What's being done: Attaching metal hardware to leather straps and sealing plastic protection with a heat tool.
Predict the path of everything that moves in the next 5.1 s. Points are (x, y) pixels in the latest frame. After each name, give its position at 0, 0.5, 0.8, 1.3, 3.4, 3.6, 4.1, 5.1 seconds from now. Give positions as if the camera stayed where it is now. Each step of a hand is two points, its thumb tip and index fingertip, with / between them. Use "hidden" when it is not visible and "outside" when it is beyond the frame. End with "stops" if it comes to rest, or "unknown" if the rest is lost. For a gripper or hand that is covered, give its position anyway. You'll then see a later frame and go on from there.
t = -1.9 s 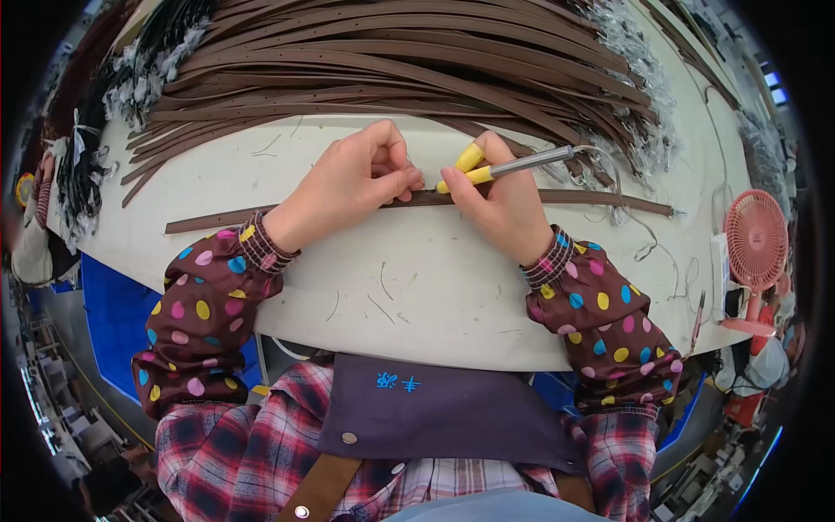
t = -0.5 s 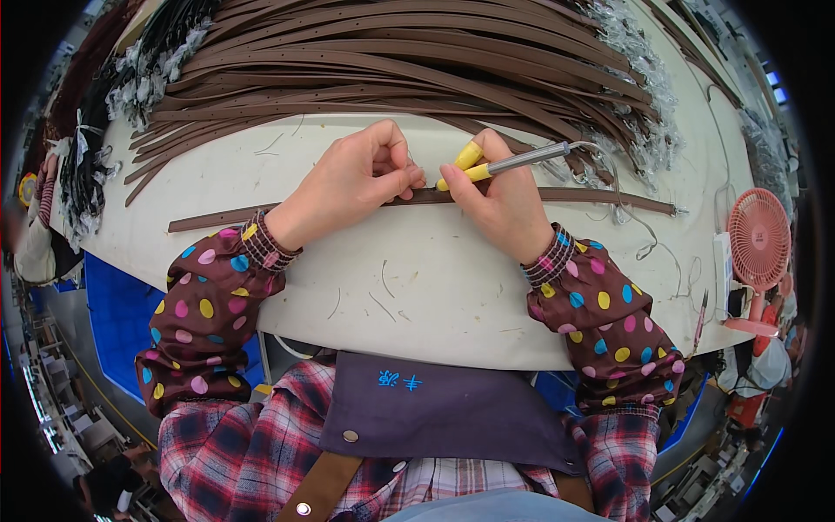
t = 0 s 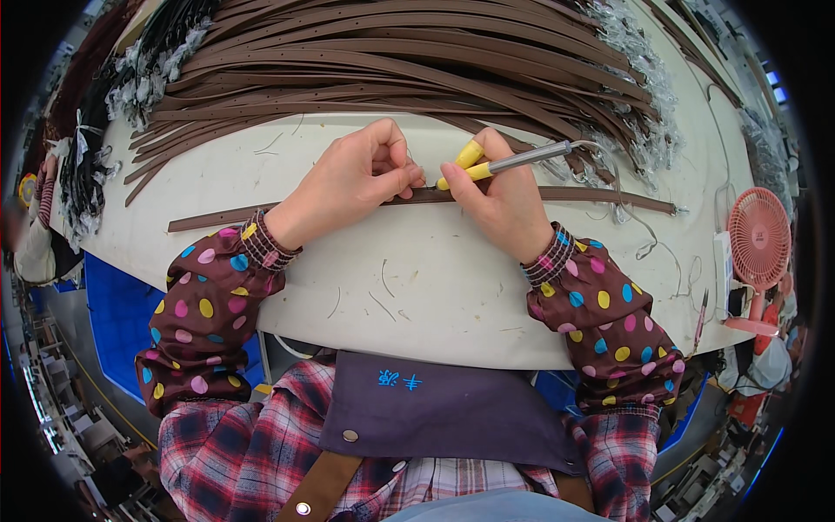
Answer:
yellow and silver corded heat pen: (505, 163) (504, 164) (503, 164) (510, 164) (524, 168) (532, 171) (489, 203) (498, 204)

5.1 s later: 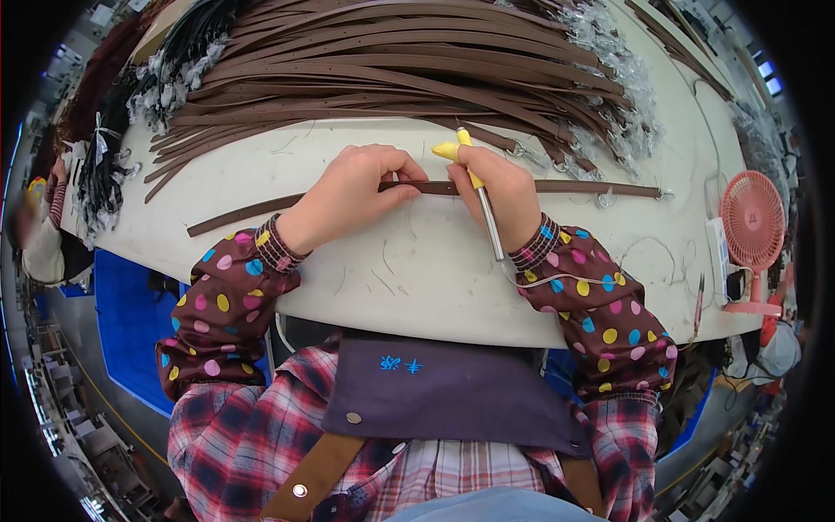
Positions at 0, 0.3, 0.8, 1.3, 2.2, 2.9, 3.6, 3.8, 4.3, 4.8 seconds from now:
yellow and silver corded heat pen: (483, 194) (500, 199) (481, 154) (478, 165) (473, 164) (472, 163) (484, 160) (487, 160) (489, 160) (459, 203)
brown leather strap with metal clasp: (431, 188) (422, 191) (414, 193) stops
left hand: (409, 192)/(416, 181) (383, 204)/(390, 194) (396, 196)/(392, 184) (404, 184)/(391, 185) (403, 185)/(388, 185) (402, 181)/(387, 183) (398, 195)/(388, 175) (393, 196)/(389, 174) (393, 194)/(383, 181) (385, 189)/(381, 177)
right hand: (456, 167)/(456, 157) (452, 174)/(447, 154) (422, 164)/(442, 174) (416, 180)/(446, 179) (413, 177)/(443, 177) (412, 176)/(443, 176) (423, 168)/(446, 172) (425, 165)/(446, 170) (429, 167)/(446, 170) (432, 188)/(433, 173)

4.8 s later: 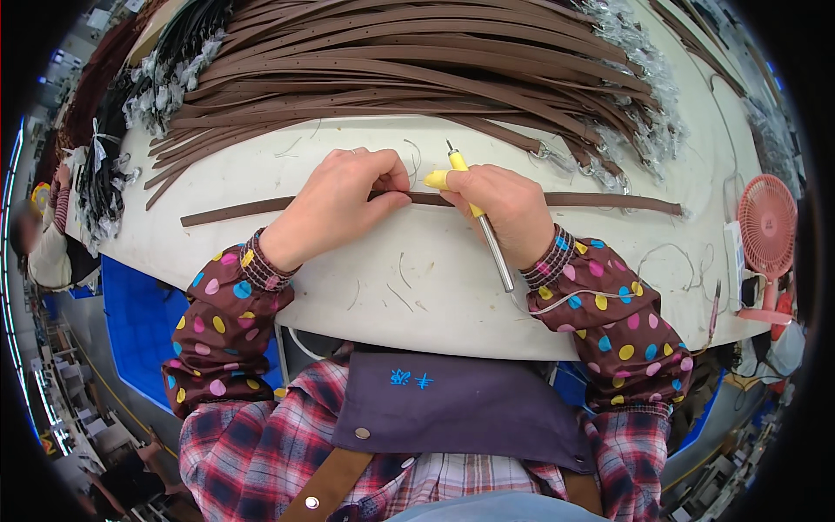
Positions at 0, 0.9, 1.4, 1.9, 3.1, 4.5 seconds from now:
yellow and silver corded heat pen: (479, 215) (470, 216) (591, 257) (557, 265) (593, 212) (585, 258)
brown leather strap with metal clasp: (431, 200) (427, 198) (369, 209) (305, 186) (291, 181) (349, 192)
brown leather strap with metal clasp: (350, 112) (350, 112) (350, 112) (350, 112) (346, 112) (400, 154)
left hand: (399, 199)/(395, 186) (408, 205)/(413, 191) (234, 189)/(241, 182) (430, 192)/(442, 174) (517, 171)/(507, 154) (473, 236)/(485, 211)
right hand: (449, 198)/(451, 182) (446, 199)/(447, 181) (564, 232)/(575, 221) (530, 258)/(539, 233) (549, 182)/(570, 161) (562, 238)/(574, 216)

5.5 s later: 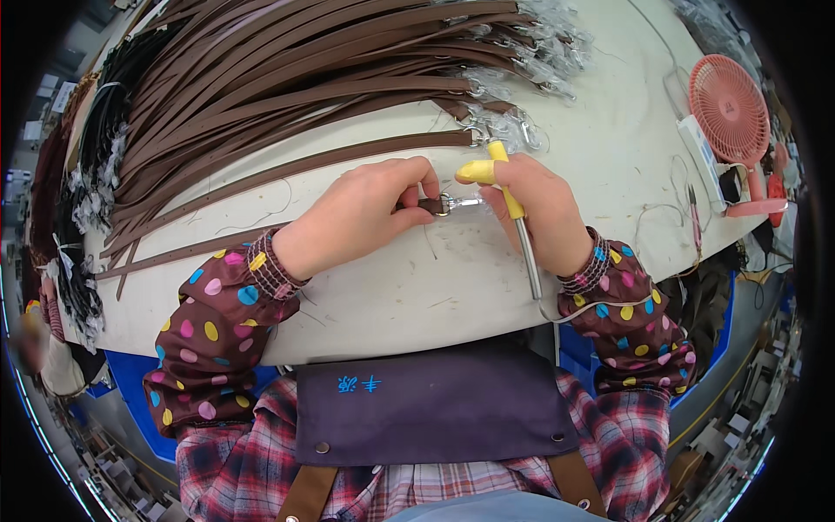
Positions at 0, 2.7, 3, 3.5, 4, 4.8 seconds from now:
yellow and silver corded heat pen: (518, 218) (518, 190) (522, 185) stops
left hand: (422, 218)/(424, 194) (430, 198)/(417, 197) (431, 195)/(416, 195) (431, 187)/(418, 190) (433, 188)/(419, 190) unknown
right hand: (479, 205)/(477, 178) (456, 203)/(475, 190) (458, 197)/(476, 182) stops

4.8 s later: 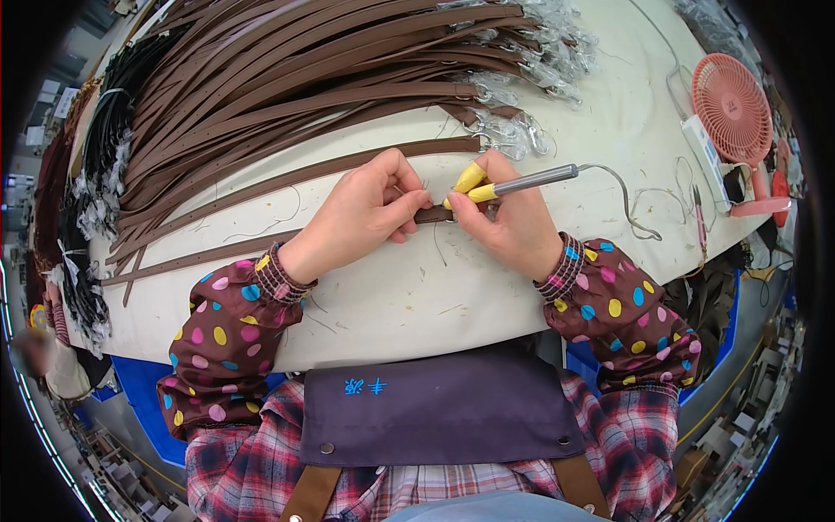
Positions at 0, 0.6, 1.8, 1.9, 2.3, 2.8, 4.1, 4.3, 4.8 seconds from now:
yellow and silver corded heat pen: (511, 187) (544, 192) (512, 200) (512, 200) (511, 199) (513, 198) (513, 189) (511, 189) (547, 234)
brown leather strap with metal clasp: (250, 245) (249, 233) (257, 258) (257, 259) (257, 258) (258, 258) (259, 259) (259, 260) (265, 273)
right hand: (451, 201)/(470, 184) (476, 193)/(492, 178) (450, 220)/(467, 205) (450, 220)/(467, 205) (451, 218)/(468, 203) (451, 218)/(468, 203) (452, 206)/(470, 192) (452, 207)/(469, 192) (491, 212)/(487, 190)

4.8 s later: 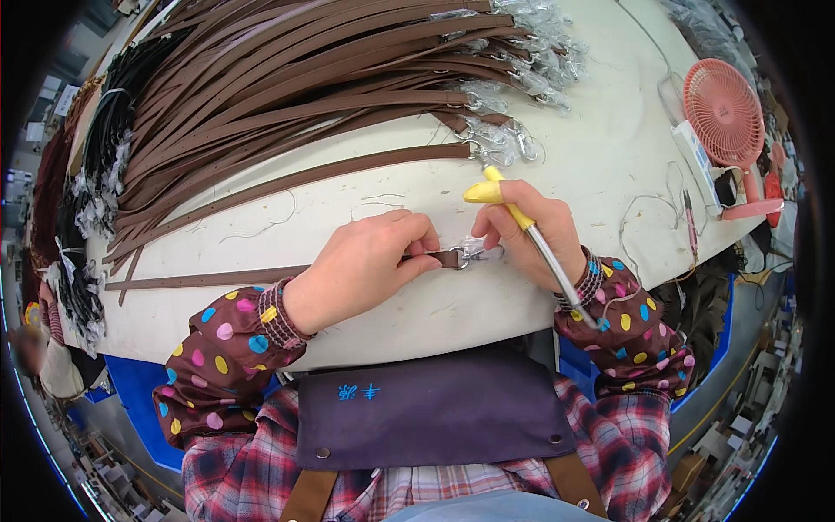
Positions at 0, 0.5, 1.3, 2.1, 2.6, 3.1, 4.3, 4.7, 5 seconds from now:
yellow and silver corded heat pen: (538, 240) (512, 188) (519, 201) (501, 173) (497, 174) stops
brown leather strap with metal clasp: (274, 185) (258, 205) (247, 238) stops
left hand: (429, 266)/(422, 249) (369, 179)/(364, 166) (423, 208)/(416, 193) (410, 188)/(400, 190) (411, 187)/(400, 189) (411, 187)/(400, 189) (404, 169)/(396, 175) stops
right hand: (481, 218)/(478, 198) (484, 180)/(481, 157) (472, 178)/(470, 158) (437, 191)/(455, 182) (435, 191)/(456, 182) (433, 191)/(454, 182) (428, 182)/(457, 173) stops

